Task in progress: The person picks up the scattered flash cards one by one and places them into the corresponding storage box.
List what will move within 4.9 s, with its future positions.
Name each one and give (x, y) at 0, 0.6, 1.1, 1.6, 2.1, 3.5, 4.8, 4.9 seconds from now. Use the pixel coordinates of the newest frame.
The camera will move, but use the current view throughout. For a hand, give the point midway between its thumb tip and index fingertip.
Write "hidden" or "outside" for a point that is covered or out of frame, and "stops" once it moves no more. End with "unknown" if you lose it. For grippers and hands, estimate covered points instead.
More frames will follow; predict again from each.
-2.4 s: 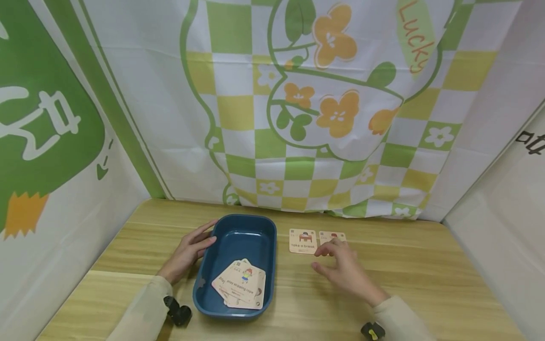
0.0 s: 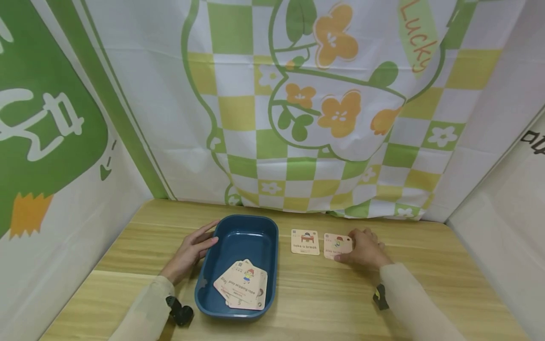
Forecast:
flash card with red-haired child playing: (339, 247) (341, 252) (340, 255) (338, 256) (334, 253) (293, 255) (260, 268) (259, 269)
right hand: (333, 245) (341, 245) (345, 246) (343, 251) (340, 249) (303, 249) (269, 259) (269, 261)

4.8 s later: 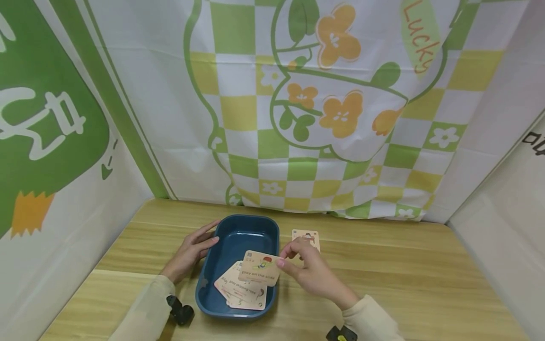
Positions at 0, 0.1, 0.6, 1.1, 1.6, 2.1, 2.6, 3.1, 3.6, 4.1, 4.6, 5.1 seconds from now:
flash card with red-haired child playing: (261, 268) (260, 269) (255, 278) (244, 281) stops
right hand: (270, 259) (270, 261) (265, 267) (269, 267) (278, 261) (291, 251) (299, 244) (301, 241) (303, 238) (304, 242) (309, 244) (313, 245)

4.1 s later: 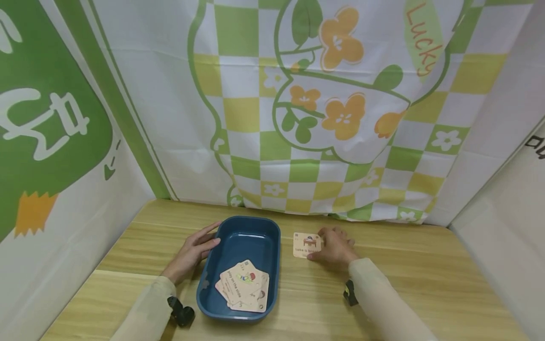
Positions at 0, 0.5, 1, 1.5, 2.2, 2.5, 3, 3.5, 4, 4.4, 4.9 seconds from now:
"take a break" flash card: (307, 245) (311, 248) (311, 250) (311, 253) (314, 251) (311, 254) (301, 261) (282, 266) (263, 273) (257, 280) (253, 287)
right hand: (306, 244) (311, 246) (315, 247) (314, 248) (318, 247) (316, 251) (307, 257) (288, 261) (269, 266) (263, 272) (262, 271)

